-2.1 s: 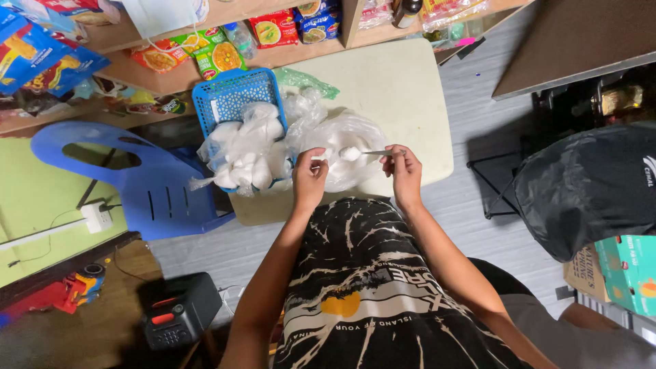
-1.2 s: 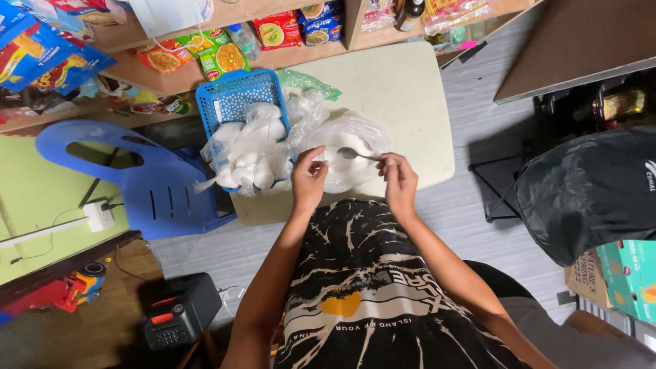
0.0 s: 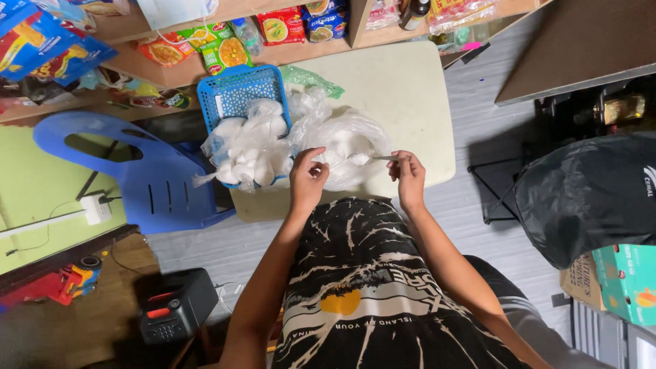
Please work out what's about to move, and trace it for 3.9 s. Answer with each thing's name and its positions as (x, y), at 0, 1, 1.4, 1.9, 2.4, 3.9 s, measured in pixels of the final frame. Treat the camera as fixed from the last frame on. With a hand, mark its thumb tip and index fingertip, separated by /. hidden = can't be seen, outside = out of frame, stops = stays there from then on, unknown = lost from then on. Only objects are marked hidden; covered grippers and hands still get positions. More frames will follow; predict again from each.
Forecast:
metal spoon: (379, 158) (343, 158) (371, 145) (362, 153) (366, 157) (373, 159)
right hand: (403, 155)/(393, 156) (357, 166)/(352, 162) (393, 145)/(385, 144) (372, 144)/(365, 144) (386, 152)/(377, 155) (387, 157)/(381, 156)

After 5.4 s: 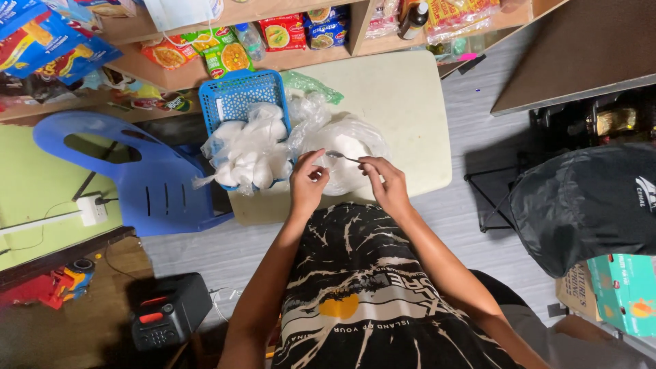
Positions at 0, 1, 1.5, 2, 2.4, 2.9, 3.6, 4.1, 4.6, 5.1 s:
metal spoon: (347, 158) (367, 153) (366, 154) (366, 155) (363, 157) (365, 157) (364, 165) (359, 161) (350, 163) hidden
small clear plastic bag: (327, 163) (260, 113) (241, 109) (237, 121) stops
small clear plastic bag: hidden hidden hidden hidden hidden (289, 146) (294, 180) (312, 192) (345, 179) (339, 176)
left hand: (328, 170)/(323, 151) (252, 117)/(243, 95) (235, 115)/(230, 99) (269, 145)/(262, 135) (296, 148)/(290, 143) (291, 145)/(287, 143) (288, 173)/(284, 171) (306, 180)/(302, 181) (332, 175)/(325, 175) (337, 179)/(330, 173)
right hand: (367, 166)/(360, 159) (397, 156)/(387, 153) (393, 155)/(383, 153) (392, 156)/(383, 154) (390, 157)/(380, 156) (389, 159)/(380, 159) (372, 172)/(375, 164) (368, 175)/(370, 164) (359, 177)/(358, 178) (349, 175)/(344, 168)

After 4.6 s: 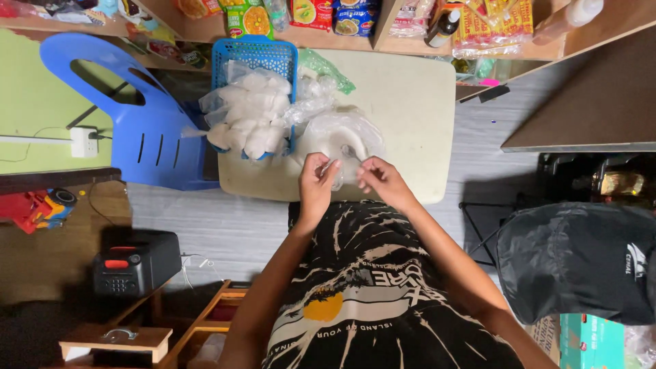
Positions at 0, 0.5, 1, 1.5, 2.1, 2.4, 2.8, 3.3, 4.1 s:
metal spoon: (355, 157) hidden hidden hidden hidden (369, 166) (363, 166) (368, 151) (361, 143)
small clear plastic bag: (346, 171) (342, 166) (338, 158) (339, 161) (341, 157) (318, 157) (317, 155) (320, 156) (321, 160)
left hand: (335, 163)/(327, 161) (339, 169)/(333, 160) (338, 167)/(332, 156) (332, 156)/(325, 149) (332, 156)/(321, 149) (311, 152)/(305, 151) (311, 153)/(308, 145) (317, 162)/(314, 150) (315, 162)/(316, 154)
right hand: (360, 172)/(359, 174) (352, 167)/(349, 159) (346, 162)/(345, 152) (350, 168)/(352, 152) (353, 160)/(356, 152) (376, 166)/(378, 165) (370, 180)/(376, 176) (372, 149)/(370, 143) (371, 139)/(364, 140)

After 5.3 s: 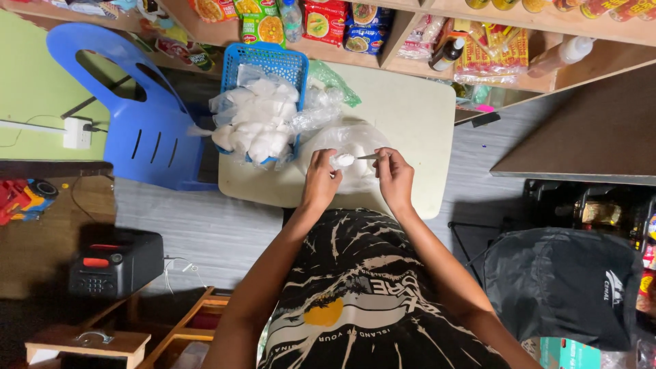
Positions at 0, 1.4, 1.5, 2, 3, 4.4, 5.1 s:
metal spoon: (364, 157) (368, 164) (370, 163) (367, 155) (377, 150) (376, 163) (355, 156)
left hand: (339, 171)/(334, 151) (329, 171)/(326, 154) (328, 170)/(325, 154) (335, 170)/(331, 155) (322, 169)/(317, 153) stops
right hand: (382, 152)/(375, 153) (385, 161)/(377, 161) (394, 160)/(383, 161) (391, 150)/(380, 151) (404, 158)/(397, 153) (405, 162)/(395, 161) (379, 159)/(372, 155)

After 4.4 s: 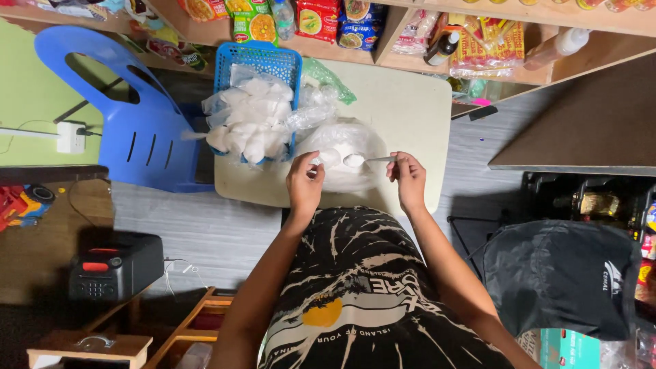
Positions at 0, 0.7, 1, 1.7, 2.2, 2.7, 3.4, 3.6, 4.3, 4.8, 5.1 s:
metal spoon: (373, 159) (351, 152) (371, 152) (363, 166) (370, 155) (338, 158) (363, 148) (357, 154) (365, 158) (356, 151) (336, 157)
right hand: (402, 156)/(391, 156) (375, 154)/(368, 150) (394, 151)/(386, 150) (378, 161)/(370, 162) (400, 148)/(388, 149) (353, 164)/(347, 158) (375, 145)/(368, 141) (366, 147)/(359, 147) (389, 152)/(379, 153) (384, 143)/(372, 145) (349, 164)/(342, 156)

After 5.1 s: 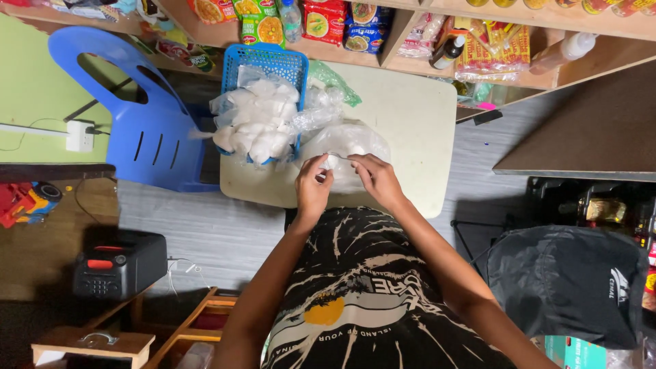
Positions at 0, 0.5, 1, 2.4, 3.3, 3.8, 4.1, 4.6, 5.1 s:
metal spoon: (344, 158) (374, 151) (362, 172) (351, 159) (376, 155) (376, 157) (377, 157) (378, 156) (369, 156)
small clear plastic bag: (333, 164) (328, 160) (333, 163) (334, 165) (329, 165) (330, 164) (329, 163) (326, 156) (250, 88)
left hand: (331, 170)/(326, 155) (325, 170)/(320, 153) (328, 172)/(323, 156) (332, 170)/(327, 153) (319, 172)/(322, 158) (334, 169)/(319, 162) (329, 162)/(322, 161) (322, 155)/(316, 151) (240, 81)/(235, 81)
right hand: (357, 165)/(350, 157) (401, 149)/(392, 148) (377, 166)/(369, 168) (366, 165)/(360, 158) (405, 157)/(396, 154) (404, 157)/(394, 155) (405, 158)/(395, 156) (408, 157)/(398, 155) (398, 155)/(389, 153)

